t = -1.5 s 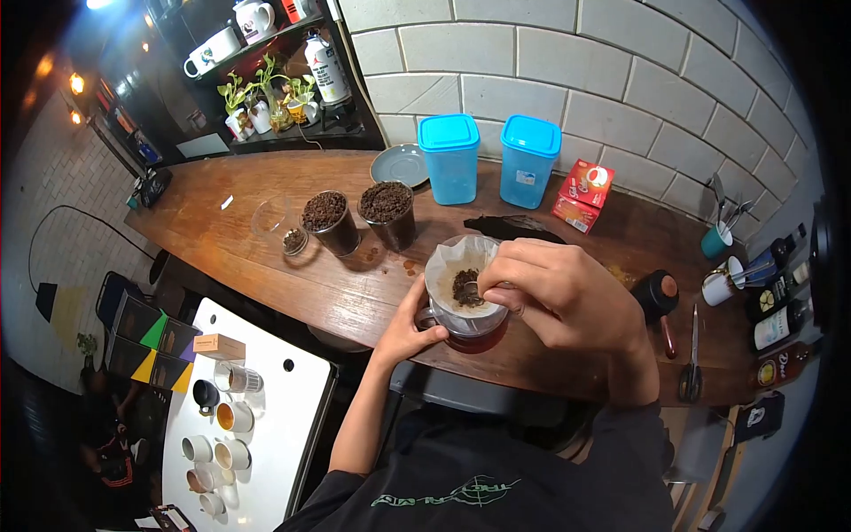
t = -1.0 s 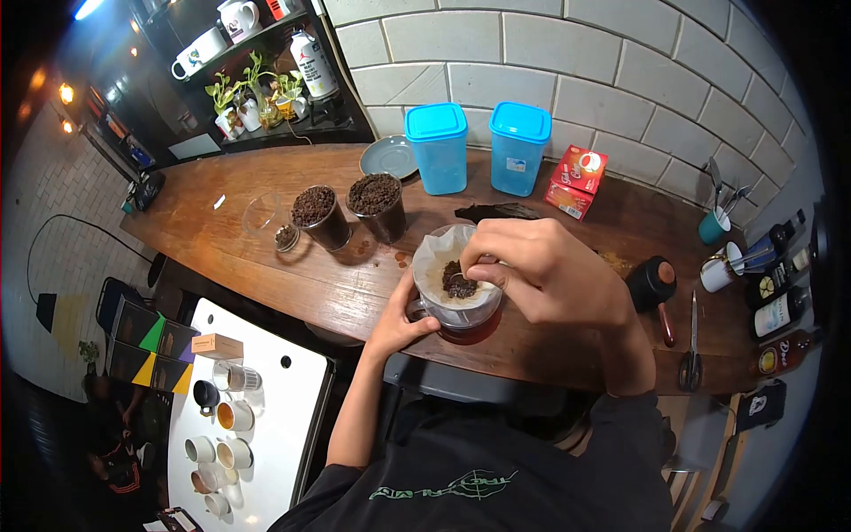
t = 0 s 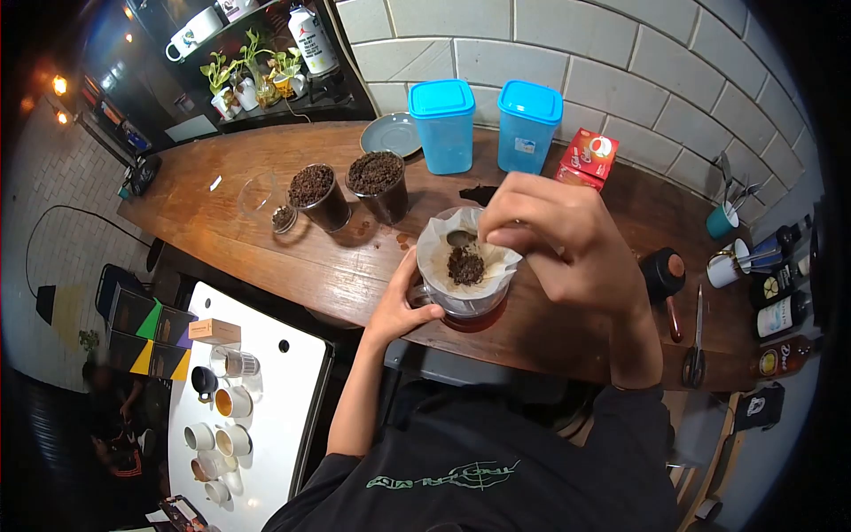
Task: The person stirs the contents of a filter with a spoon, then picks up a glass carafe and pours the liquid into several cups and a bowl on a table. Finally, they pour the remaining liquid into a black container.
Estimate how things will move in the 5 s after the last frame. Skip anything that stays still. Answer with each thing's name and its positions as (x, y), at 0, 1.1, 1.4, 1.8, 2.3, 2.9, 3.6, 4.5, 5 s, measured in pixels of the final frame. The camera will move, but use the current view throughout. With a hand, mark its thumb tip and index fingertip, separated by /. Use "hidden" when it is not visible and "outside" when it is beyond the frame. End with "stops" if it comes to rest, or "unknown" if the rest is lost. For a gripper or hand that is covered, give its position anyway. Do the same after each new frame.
metal spoon: (467, 239) (476, 267) (471, 268) (476, 257) (470, 244) (470, 249) (473, 247) (467, 250) (466, 240)
right hand: (512, 243)/(496, 231) (497, 276)/(493, 268) (496, 277)/(493, 270) (502, 254)/(499, 248) (492, 241)/(494, 234) (490, 238)/(491, 233) (490, 236)/(492, 229) (492, 254)/(488, 242) (482, 243)/(484, 234)

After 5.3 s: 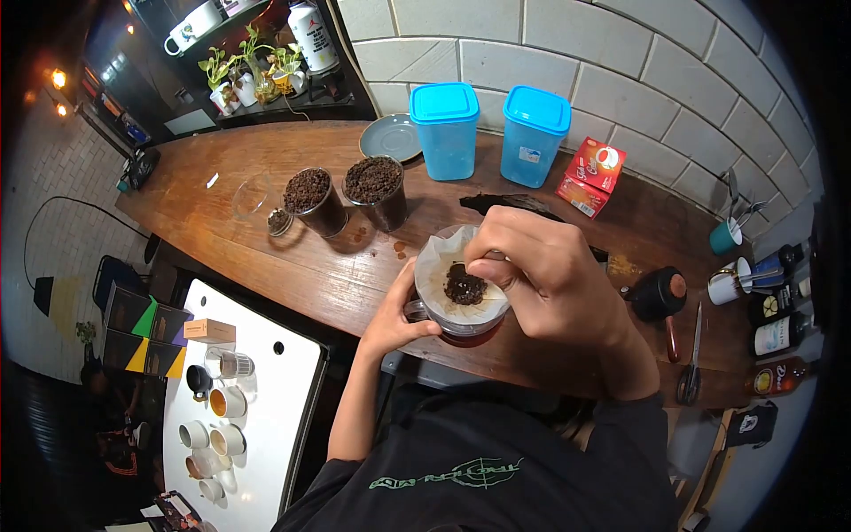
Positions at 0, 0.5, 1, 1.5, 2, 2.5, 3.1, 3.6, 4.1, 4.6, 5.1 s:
metal spoon: (464, 270) (464, 286) (470, 271) (467, 289) (464, 284) (465, 281) (464, 293) (471, 265) (483, 266) (484, 247) (496, 248)
right hand: (479, 273)/(483, 261) (476, 272)/(482, 268) (474, 257)/(483, 252) (475, 270)/(485, 264) (478, 291)/(477, 273) (477, 278)/(480, 274) (481, 297)/(482, 287) (494, 259)/(491, 254) (506, 226)/(510, 227) (499, 203)/(502, 214) (522, 206)/(506, 212)

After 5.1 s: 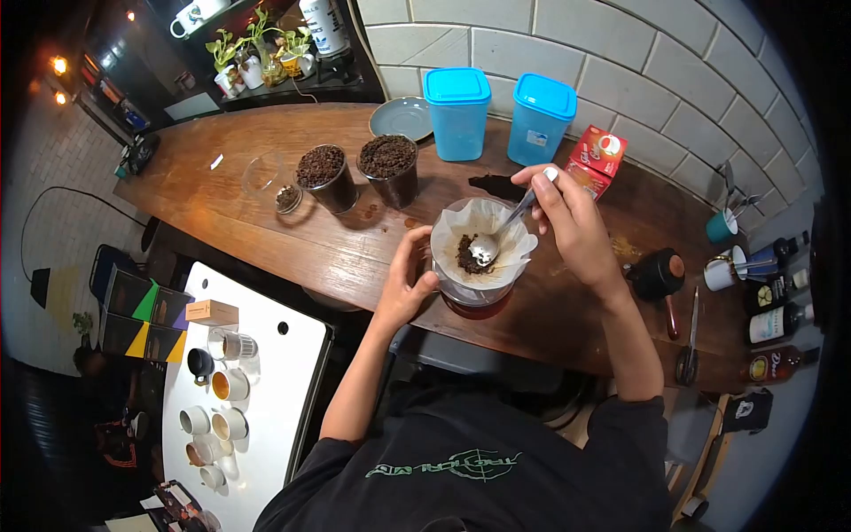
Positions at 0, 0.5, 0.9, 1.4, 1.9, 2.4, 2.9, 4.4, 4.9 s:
metal spoon: (512, 218) (513, 215) (513, 215) (513, 215) (513, 215) (513, 215) (513, 215) (322, 307) (206, 396)
clear dripper with paper filter: (480, 247) (480, 247) (480, 247) (480, 247) (480, 247) (480, 247) (480, 247) (308, 340) (211, 409)
left hand: (441, 279)/(432, 228) (429, 278)/(417, 253) (433, 271)/(431, 261) (414, 280)/(410, 268) (369, 398)/(372, 398) (337, 457)/(346, 466) (362, 455)/(356, 446) (339, 390)/(271, 320) (228, 427)/(189, 402)
right hand: (538, 178)/(521, 185) (513, 296)/(533, 246) (486, 311)/(508, 254) (556, 318)/(564, 296) (434, 397)/(427, 393) (356, 478)/(353, 471) (483, 456)/(488, 441) (351, 333)/(341, 318) (217, 405)/(216, 393)

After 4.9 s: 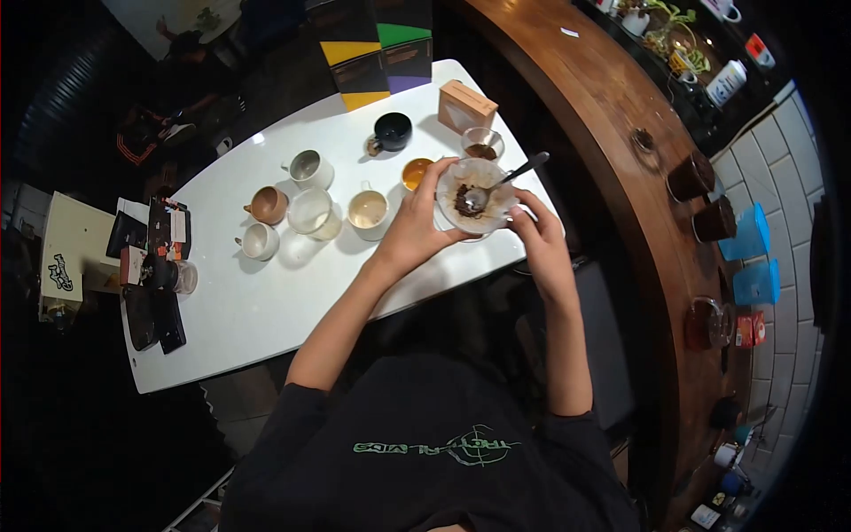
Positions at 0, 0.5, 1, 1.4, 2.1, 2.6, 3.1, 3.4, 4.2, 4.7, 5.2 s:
metal spoon: (501, 182) (445, 152) stops
clear dripper with paper filter: (475, 196) (421, 163) stops
glass carafe: (707, 323) (707, 323) (707, 323) (707, 323) (707, 323) (707, 323) (711, 328) (706, 333) (692, 340) (649, 314) (533, 308)
left hand: (479, 235)/(458, 161) (423, 196)/(409, 137) (419, 191)/(405, 134) (414, 192)/(388, 127) (463, 262)/(447, 280) (567, 305)/(550, 320) (562, 296)/(546, 315) (574, 296)/(557, 315) (554, 294)/(540, 315) (431, 274)/(400, 256) (386, 254)/(342, 223)
right hand: (512, 205)/(504, 191) (446, 171)/(448, 164) (444, 168)/(445, 163) (448, 164)/(446, 162) (666, 319)/(647, 320) (692, 313)/(706, 309) (703, 324)/(710, 310) (706, 349)/(701, 346) (719, 364)/(707, 365) (693, 331)/(679, 345) (577, 322)/(562, 341)

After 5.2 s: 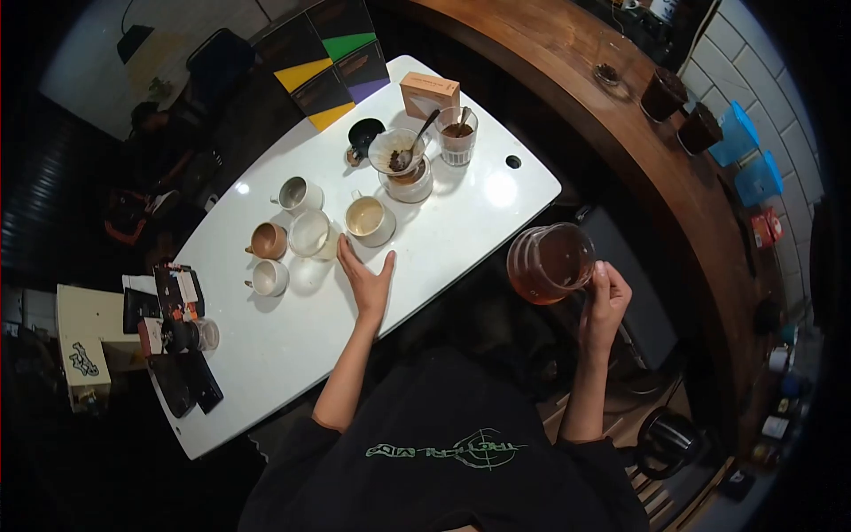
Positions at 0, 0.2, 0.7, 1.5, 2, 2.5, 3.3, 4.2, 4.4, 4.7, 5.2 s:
glass carafe: (551, 263) (522, 280) (507, 311) (492, 305) (449, 285) (442, 278) (432, 288) (442, 295) (443, 294) (440, 295) (438, 300)
white mug with cream interior: (368, 219) (369, 220) (371, 219) (385, 291) (368, 308) (378, 309) (376, 315) (392, 315) stops
left hand: (393, 254)/(342, 237) (396, 244)/(345, 223) (394, 231)/(350, 213) (408, 321)/(371, 265) (391, 336)/(346, 280) (403, 339)/(359, 281) (399, 345)/(353, 286) (412, 348)/(371, 286) stops
right hand: (597, 261)/(588, 286) (568, 280)/(563, 306) (554, 319)/(547, 347) (538, 302)/(538, 332) (474, 271)/(495, 307) (441, 263)/(477, 285) (419, 279)/(454, 297) (428, 293)/(453, 306) (430, 296)/(453, 306) (425, 302)/(451, 310) (420, 309)/(444, 313)

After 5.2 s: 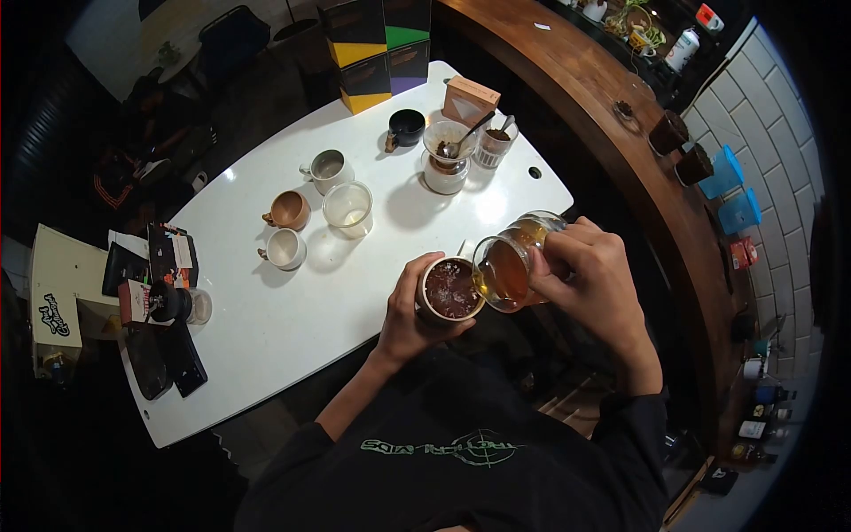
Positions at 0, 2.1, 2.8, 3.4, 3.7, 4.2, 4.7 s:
glass carafe: (516, 265) (557, 272) (561, 271) (562, 270) (565, 273) (574, 279) (573, 274)
white mug with cream interior: (451, 291) (384, 157) (390, 173) stops
black cup: (407, 126) (407, 126) (407, 126) (407, 126) (407, 126) (403, 126) (383, 100)
left hand: (473, 322)/(441, 257) (397, 177)/(383, 134) (397, 191)/(391, 151) (396, 189)/(387, 148) (400, 126)/(379, 121) (392, 138)/(392, 146) (362, 106)/(365, 120)
right hand: (533, 256)/(550, 262) (594, 255)/(604, 286) (599, 255)/(606, 286) (601, 254)/(607, 285) (603, 257)/(609, 288) (611, 267)/(617, 298) (611, 261)/(614, 291)

